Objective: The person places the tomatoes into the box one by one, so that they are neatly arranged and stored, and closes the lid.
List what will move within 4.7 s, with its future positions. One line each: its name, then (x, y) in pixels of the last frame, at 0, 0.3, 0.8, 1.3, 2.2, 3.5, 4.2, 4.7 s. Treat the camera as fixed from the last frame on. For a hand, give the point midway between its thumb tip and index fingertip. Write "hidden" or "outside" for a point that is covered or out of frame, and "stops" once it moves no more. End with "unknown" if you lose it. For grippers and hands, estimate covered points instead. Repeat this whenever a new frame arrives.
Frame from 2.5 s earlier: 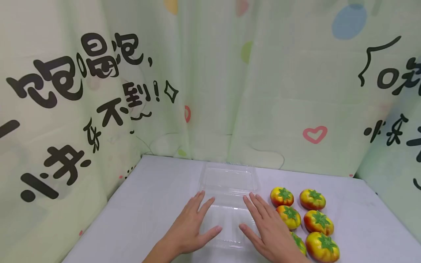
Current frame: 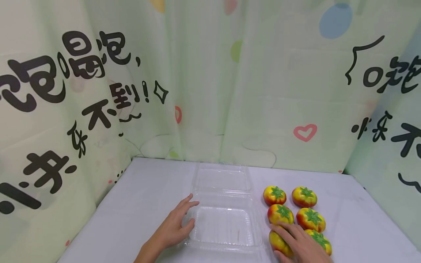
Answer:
yellow-red tomato: (283, 241) (283, 233) (270, 217) (254, 208) (231, 206) (210, 204) (206, 205) (206, 206)
right hand: (273, 239) (275, 231) (264, 215) (249, 207) (228, 202) (209, 199) stops

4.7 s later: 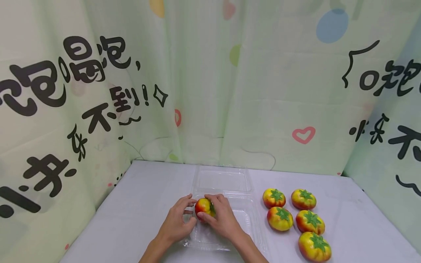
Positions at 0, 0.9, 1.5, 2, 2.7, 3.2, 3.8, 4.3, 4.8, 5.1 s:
right hand: (207, 203) (212, 204) (225, 207) (235, 210) (252, 209) (265, 209) (274, 214) stops

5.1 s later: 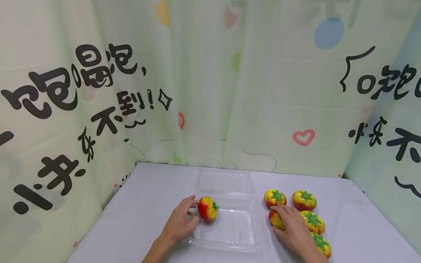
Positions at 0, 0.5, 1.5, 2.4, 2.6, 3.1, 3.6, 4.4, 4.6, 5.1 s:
yellow-red tomato: (280, 218) (279, 215) (261, 209) (232, 217) (227, 219) (219, 223) (211, 226) stops
right hand: (276, 217) (274, 212) (257, 207) (230, 215) (226, 216) (217, 219) (210, 220) stops

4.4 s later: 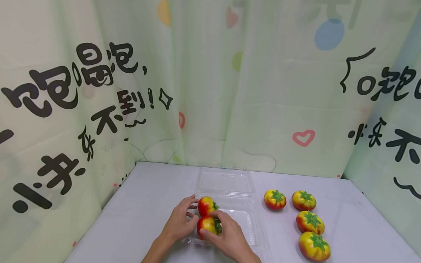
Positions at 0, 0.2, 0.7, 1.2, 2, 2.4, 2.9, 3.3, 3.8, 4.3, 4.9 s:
right hand: (211, 221) (212, 220) (214, 220) (219, 218) (248, 219) (262, 219) (278, 219) (291, 216) (301, 221) (304, 228) (306, 238)

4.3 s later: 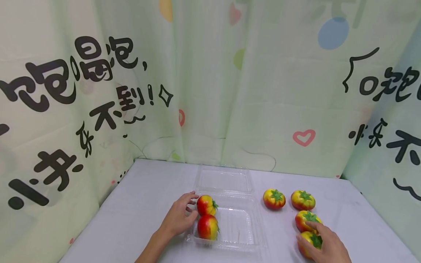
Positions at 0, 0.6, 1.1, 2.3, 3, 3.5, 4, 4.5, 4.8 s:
yellow-red tomato: (312, 245) (312, 244) (309, 243) (271, 215) (255, 209) (248, 208) (242, 207) (235, 206) (232, 206)
right hand: (303, 228) (304, 238) (302, 234) (266, 205) (252, 201) (245, 199) (242, 196) (236, 196) (233, 195)

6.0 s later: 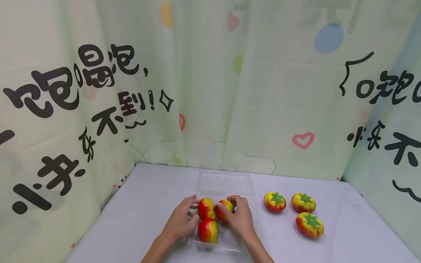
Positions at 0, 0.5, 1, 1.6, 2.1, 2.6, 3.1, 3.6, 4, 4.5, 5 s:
right hand: (228, 200) (229, 200) (230, 205) (229, 205) (233, 205) (246, 201) (257, 198) (266, 197) (271, 195) (273, 195) (276, 198)

